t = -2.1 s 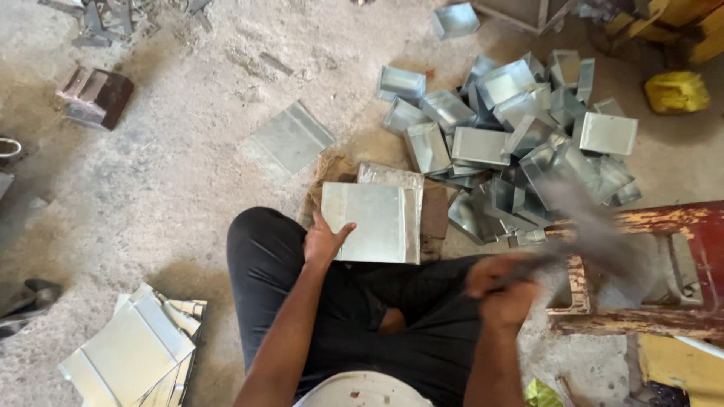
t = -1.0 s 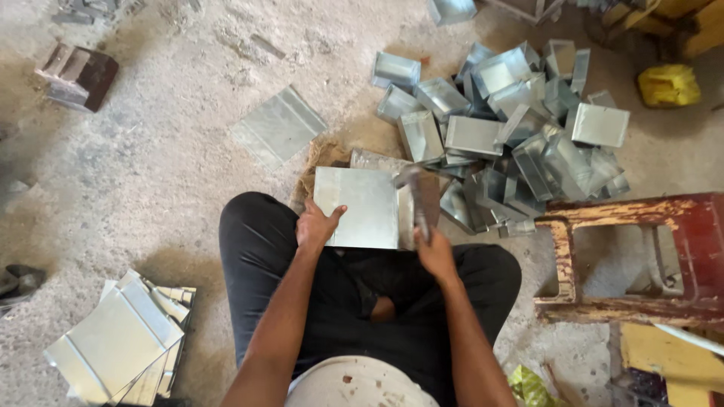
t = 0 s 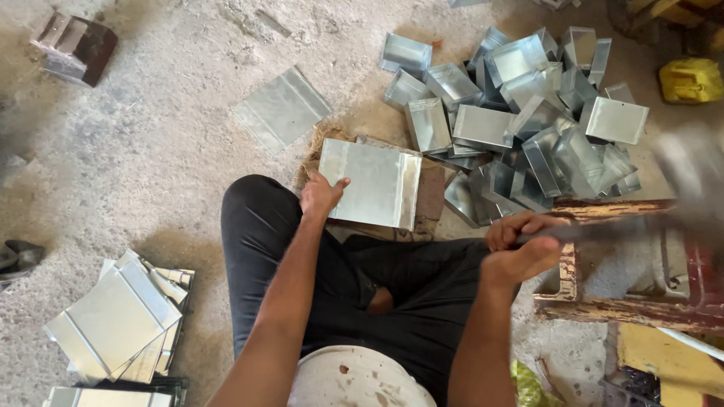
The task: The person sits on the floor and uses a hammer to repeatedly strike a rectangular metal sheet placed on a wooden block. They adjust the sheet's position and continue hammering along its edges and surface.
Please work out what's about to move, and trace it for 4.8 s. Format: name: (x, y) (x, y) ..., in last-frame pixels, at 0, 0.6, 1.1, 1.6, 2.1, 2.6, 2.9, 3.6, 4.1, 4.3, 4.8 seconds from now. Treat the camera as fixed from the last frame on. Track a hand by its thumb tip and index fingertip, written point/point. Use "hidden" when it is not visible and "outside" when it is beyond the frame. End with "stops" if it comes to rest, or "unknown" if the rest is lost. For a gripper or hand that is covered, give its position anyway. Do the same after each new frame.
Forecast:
claw hammer: (633, 226) (581, 163) (492, 152) (472, 172) (530, 193) (556, 185) (427, 192) (475, 177) (420, 205) (508, 182) (458, 199)
flat rectangular metal sheet: (368, 185) (369, 184) (369, 186) (369, 183) (367, 179) (365, 175) (363, 175) (367, 172) stops
left hand: (349, 182)/(315, 179) (348, 182)/(309, 174) (350, 181)/(315, 175) (348, 178)/(309, 170) (347, 172)/(314, 172) (344, 168)/(309, 165) (341, 166)/(306, 165) (345, 163)/(311, 160) (345, 163)/(312, 163) (346, 161)/(310, 159) (348, 164)/(312, 156)
right hand: (550, 251)/(528, 234) (529, 210)/(504, 205) (470, 195)/(456, 206) (450, 210)/(442, 214) (481, 227)/(462, 230) (508, 227)/(487, 227) (425, 218)/(426, 228) (468, 222)/(459, 235) (417, 233)/(419, 240) (485, 233)/(470, 240) (453, 248)/(447, 252)

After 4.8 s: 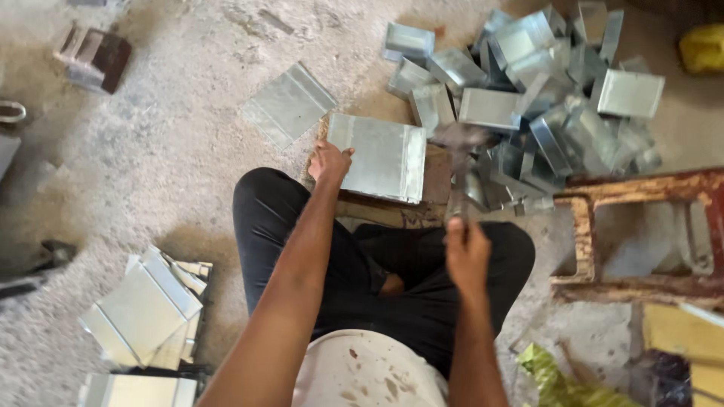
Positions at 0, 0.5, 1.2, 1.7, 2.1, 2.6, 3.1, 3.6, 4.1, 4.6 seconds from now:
claw hammer: (459, 176) (415, 205) (443, 204) (427, 202) (482, 202) (569, 219) (523, 158) (454, 169) (445, 170) (421, 164)
flat rectangular metal sheet: (374, 157) (370, 159) (370, 162) (371, 164) (373, 163) (372, 162) (373, 163) (374, 162) (375, 164) (373, 172)
left hand: (353, 150)/(318, 145) (374, 149)/(374, 128) (380, 151)/(375, 128) (381, 153)/(375, 129) (383, 155)/(379, 132) (382, 156)/(376, 132) (382, 155)/(377, 131) (383, 155)/(379, 130) (384, 157)/(378, 133) (384, 166)/(378, 140)
right hand: (456, 226)/(452, 230) (424, 237)/(428, 244) (446, 246)/(435, 256) (436, 238)/(430, 247) (448, 232)/(441, 234) (499, 233)/(486, 219) (492, 206)/(474, 211) (447, 213)/(440, 221) (435, 200)/(437, 198) (438, 186)/(434, 194)

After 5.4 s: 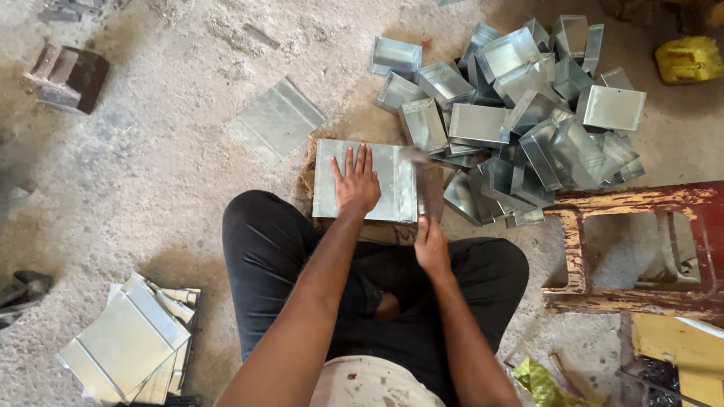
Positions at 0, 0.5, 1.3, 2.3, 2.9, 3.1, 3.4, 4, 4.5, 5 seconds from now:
claw hammer: (420, 187) (421, 186) (426, 188) (424, 204) (437, 192) (424, 204) (416, 222) (432, 229) (419, 211) (432, 194)
left hand: (374, 173)/(367, 147) (372, 171)/(366, 145) (373, 163)/(367, 137) stops
right hand: (423, 214)/(423, 216) (433, 217)/(430, 230) (434, 227)/(430, 237) (430, 233)/(428, 237) (438, 237)/(431, 249) (435, 240)/(431, 248) (430, 249)/(428, 257) (430, 273)/(425, 281) (434, 244)/(434, 247) (430, 234)/(422, 245)

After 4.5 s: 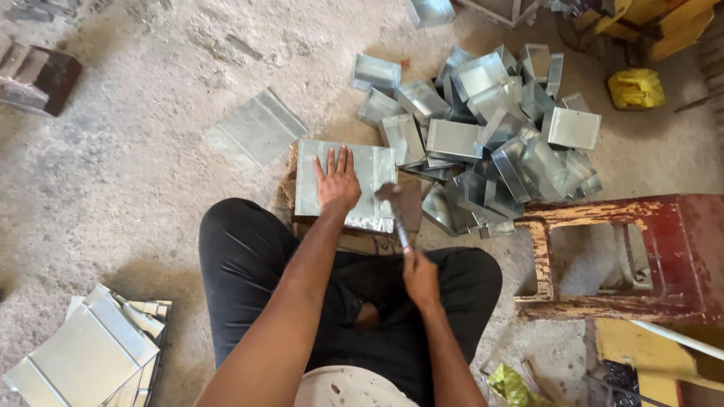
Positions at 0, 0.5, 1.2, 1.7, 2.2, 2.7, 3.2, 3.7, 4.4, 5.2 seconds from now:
claw hammer: (398, 219) (410, 203) (415, 219) (425, 216) (424, 213) (423, 213) (425, 192) (399, 202) (409, 226) (414, 232)
flat rectangular metal sheet: (345, 184) (346, 184) (341, 174) (348, 186) (349, 175) (341, 187) (339, 193) (328, 181) (332, 173) (269, 123)
left hand: (353, 173)/(347, 150) (352, 174)/(348, 151) (293, 167)/(284, 158) (314, 182)/(312, 186) (313, 168)/(303, 151) (307, 179)/(292, 164) (308, 186)/(284, 164) (301, 182)/(274, 164) (296, 172)/(279, 170) (239, 132)/(205, 129)
right hand: (413, 250)/(412, 254) (409, 242)/(401, 253) (402, 239)/(400, 249) (409, 239)/(409, 251) (409, 228)/(407, 239) (408, 233)/(415, 230) (413, 220)/(431, 202) (399, 230)/(405, 214) (401, 242)/(409, 234) (399, 249)/(416, 237)

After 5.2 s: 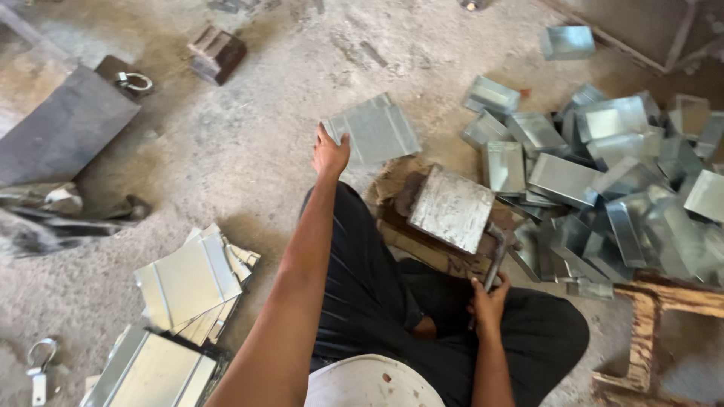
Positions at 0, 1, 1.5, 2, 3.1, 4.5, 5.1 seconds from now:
claw hammer: (494, 267) (493, 259) (516, 247) (484, 259) (501, 259) (473, 265) outside
ridged rectangular metal sheet: (189, 279) (196, 277) (259, 212) (338, 131) (445, 190) (434, 182) (433, 183)
left hand: (345, 135)/(317, 127) (255, 279)/(240, 277) unknown
right hand: (474, 280)/(495, 273) (469, 263)/(505, 251) (481, 269)/(521, 261) (456, 270)/(498, 260) (497, 267)/(481, 274) (472, 286)/(463, 302) (581, 345)/(564, 323)

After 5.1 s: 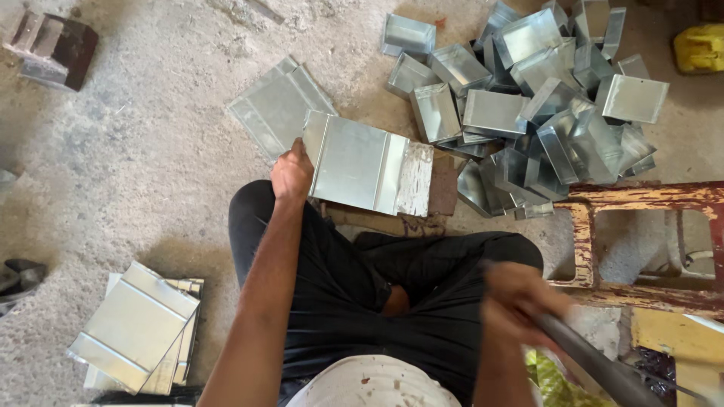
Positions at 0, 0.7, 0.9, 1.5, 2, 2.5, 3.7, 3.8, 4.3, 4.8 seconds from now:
claw hammer: (588, 356) (636, 351) (413, 216) (530, 277) (694, 329) (497, 180) (420, 206) (439, 192) (474, 193) (507, 169)
ridged rectangular metal sheet: (352, 163) (350, 166) (349, 161) (352, 168) (353, 172) (355, 177) (351, 176) stops
right hand: (521, 304)/(503, 282) (580, 333)/(551, 297) (430, 245)/(427, 256) (488, 271)/(477, 259) (652, 332)/(600, 290) (491, 230)/(476, 242) (435, 229)/(425, 237) (450, 226)/(437, 239) (467, 227)/(454, 227) (483, 208)/(463, 210)

